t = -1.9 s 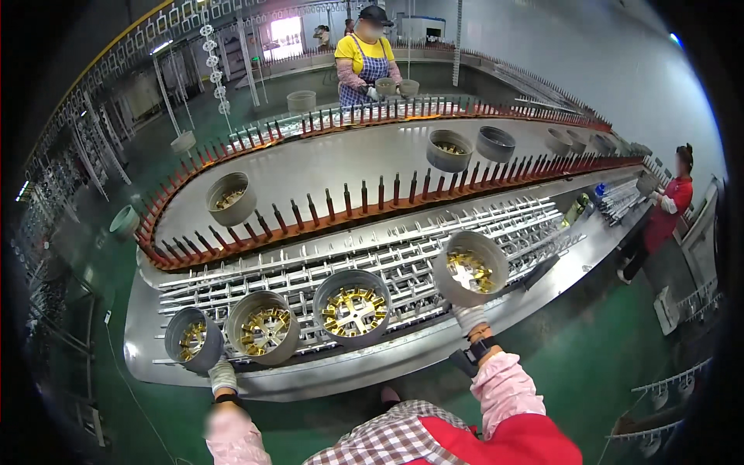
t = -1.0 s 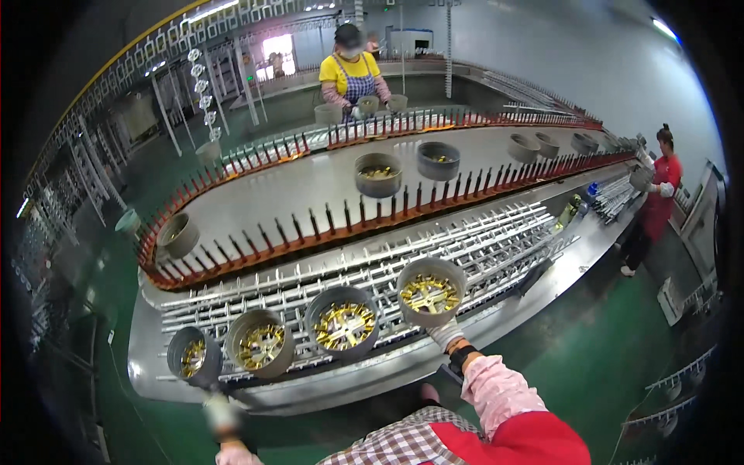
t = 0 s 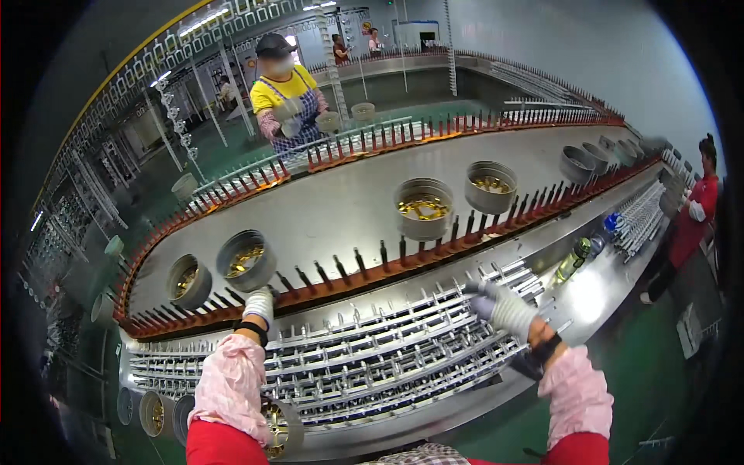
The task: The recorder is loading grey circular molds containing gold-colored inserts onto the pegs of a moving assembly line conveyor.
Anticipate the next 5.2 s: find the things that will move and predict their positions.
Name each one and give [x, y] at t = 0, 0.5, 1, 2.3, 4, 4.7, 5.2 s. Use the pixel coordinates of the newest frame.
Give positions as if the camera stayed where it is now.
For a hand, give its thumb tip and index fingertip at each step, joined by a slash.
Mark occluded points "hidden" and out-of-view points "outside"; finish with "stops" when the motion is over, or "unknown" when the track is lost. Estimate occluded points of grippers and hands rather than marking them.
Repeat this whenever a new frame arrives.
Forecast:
blue-grey mold with gold inserts: [246, 259] [177, 256] [354, 392] [393, 381] hidden hidden hidden
grey mold with gold inserts: [491, 186] [460, 190] [525, 250] [490, 379] hidden hidden hidden
long metal rack with pegs: [360, 420] [360, 420] [360, 420] [332, 421] hidden hidden hidden
left hand: [273, 298]/[270, 295] [193, 264]/[208, 260] [389, 414]/[397, 409] [367, 433]/[367, 421] unknown
right hand: [476, 305]/[471, 289] [460, 215]/[461, 218] [494, 272]/[487, 271] [472, 377]/[472, 368] outside outside [395, 457]/[391, 455]

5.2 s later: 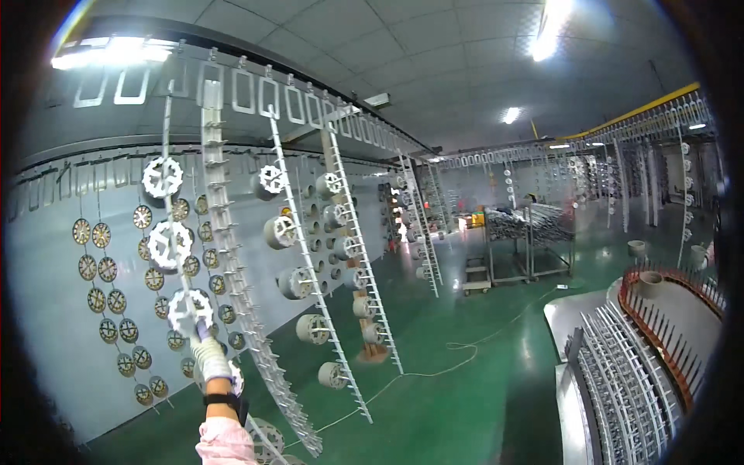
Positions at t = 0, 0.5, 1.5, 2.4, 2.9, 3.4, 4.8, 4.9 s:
long metal rack with pegs: hidden hidden hidden [608, 347] [623, 336] [627, 364] [614, 366] [610, 363]
right hand: outside outside outside [612, 385]/[600, 398] [626, 359]/[624, 366] [633, 363]/[633, 373] [640, 376]/[647, 373] [637, 370]/[647, 368]

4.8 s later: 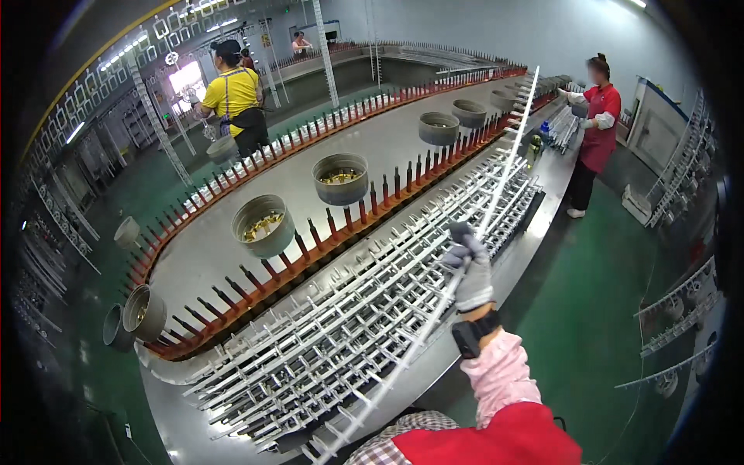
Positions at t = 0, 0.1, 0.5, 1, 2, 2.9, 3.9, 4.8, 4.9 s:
grey mold with gold inserts: [144, 312] [144, 312] [144, 312] [144, 312] [83, 297] hidden [262, 418] [277, 421] [277, 421]
grey mold with gold inserts: [341, 179] [341, 179] [341, 179] [341, 179] [341, 179] [280, 249] [382, 333] [376, 355] [378, 358]
long metal rack with pegs: [448, 296] [452, 302] [412, 345] [371, 377] [427, 332] stops
left hand: outside outside outside [254, 463]/[246, 454] [110, 315]/[106, 311] [113, 454]/[115, 444] [303, 433]/[297, 423] [205, 391]/[212, 387] [225, 325]/[222, 320]
right hand: [469, 241]/[461, 233] [475, 243]/[464, 232] [450, 304]/[434, 306] [426, 315]/[417, 315] [245, 327]/[255, 317] [216, 342]/[221, 323] [378, 375]/[371, 373] [390, 383]/[380, 375] [404, 385]/[391, 379]

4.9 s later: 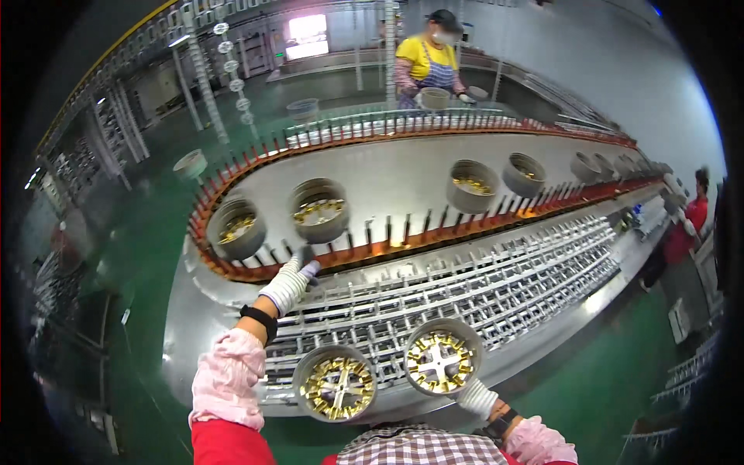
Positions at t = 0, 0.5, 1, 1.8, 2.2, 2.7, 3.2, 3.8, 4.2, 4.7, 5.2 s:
grey mold with gold inserts: [319, 209] [233, 169] [348, 332] [526, 314] [562, 305] [526, 314] stops
grey mold with gold inserts: [524, 174] [524, 174] [483, 167] [603, 271] [566, 293] stops
grey mold with gold inserts: hidden hidden hidden [633, 191] [633, 191] [633, 191] [542, 177] [651, 191] [606, 265] [612, 263] [612, 263]
grey mold with gold inserts: hidden hidden hidden hidden [646, 179] [646, 179] [646, 179] [646, 179] [646, 179] [646, 179] [576, 169]
long metal rack with pegs: [494, 352] [494, 352] [494, 352] [494, 352] [494, 352] [494, 352] [542, 326] [534, 321] [545, 313] [528, 318] [518, 343]
left hand: [316, 266]/[310, 260] [243, 223]/[238, 216] [347, 326]/[309, 295] [482, 358]/[475, 345] [488, 348]/[490, 336] [484, 357]/[481, 349] [463, 374]/[461, 374] [455, 373]/[450, 375] [461, 355]/[457, 359] [449, 362]/[446, 363] [463, 380]/[450, 377]
right hand: [445, 390]/[437, 379] [520, 247]/[516, 238] [457, 203]/[457, 203] [562, 303]/[571, 298] [541, 320]/[540, 315] [553, 321]/[546, 312] [498, 213]/[492, 205] [597, 220]/[594, 211] [575, 293]/[570, 287] [599, 238]/[593, 236] [521, 199]/[516, 192]

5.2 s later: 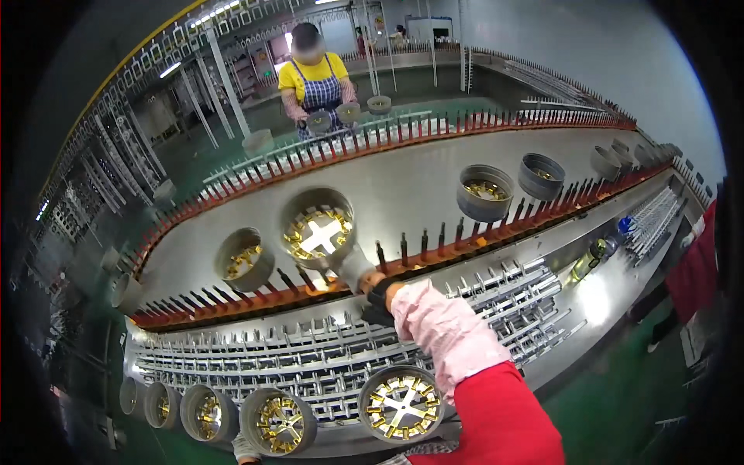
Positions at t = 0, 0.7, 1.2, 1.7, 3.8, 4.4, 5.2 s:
grey mold with gold inserts: [134, 398] [134, 398] [117, 391] [84, 362] hidden hidden hidden
grey mold with gold inserts: [164, 406] [164, 406] [140, 399] [116, 384] hidden hidden hidden
grey mold with gold inserts: [208, 414] [208, 414] [175, 411] [151, 432] hidden hidden hidden
grey mold with gold inserts: [278, 422] [278, 422] [243, 417] outside hidden hidden hidden
grey mold with gold inserts: [401, 405] [401, 405] [374, 412] hidden hidden hidden hidden
grey mold with gold inserts: [319, 227] [557, 368] [503, 395] hidden hidden hidden hidden
long metal rack with pegs: [339, 424] [335, 400] [334, 418] outside hidden hidden hidden
left hand: [259, 433]/[250, 426] [245, 410]/[246, 411] [249, 418]/[252, 411] [190, 453]/[204, 443] unknown
right hand: [323, 258]/[322, 247] [523, 367]/[530, 362] [502, 384]/[504, 380] unknown

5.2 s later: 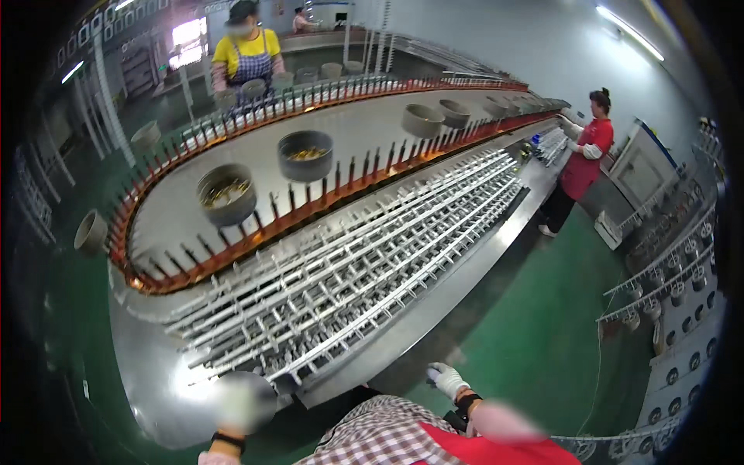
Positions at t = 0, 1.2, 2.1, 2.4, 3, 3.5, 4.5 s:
blue-grey mold with gold inserts: [306, 155] [306, 155] [131, 244] [76, 197] [168, 379] [273, 354] [264, 358]
grey mold with gold inserts: [453, 113] [453, 113] [453, 113] [353, 139] [358, 174] [394, 266] [349, 306]
long metal rack with pegs: [401, 293] [355, 332] [368, 328] stops
left hand: [263, 391]/[257, 371] [233, 413]/[226, 405] [143, 266]/[138, 264] [54, 262]/[54, 277] [204, 369]/[210, 362] [298, 372]/[292, 359] [301, 374]/[291, 363]
right hand: [430, 369]/[431, 364] [412, 280]/[396, 282] [388, 190]/[388, 190] [357, 180]/[358, 178] [336, 202]/[326, 202] [379, 299]/[372, 303] [413, 201]/[407, 196]

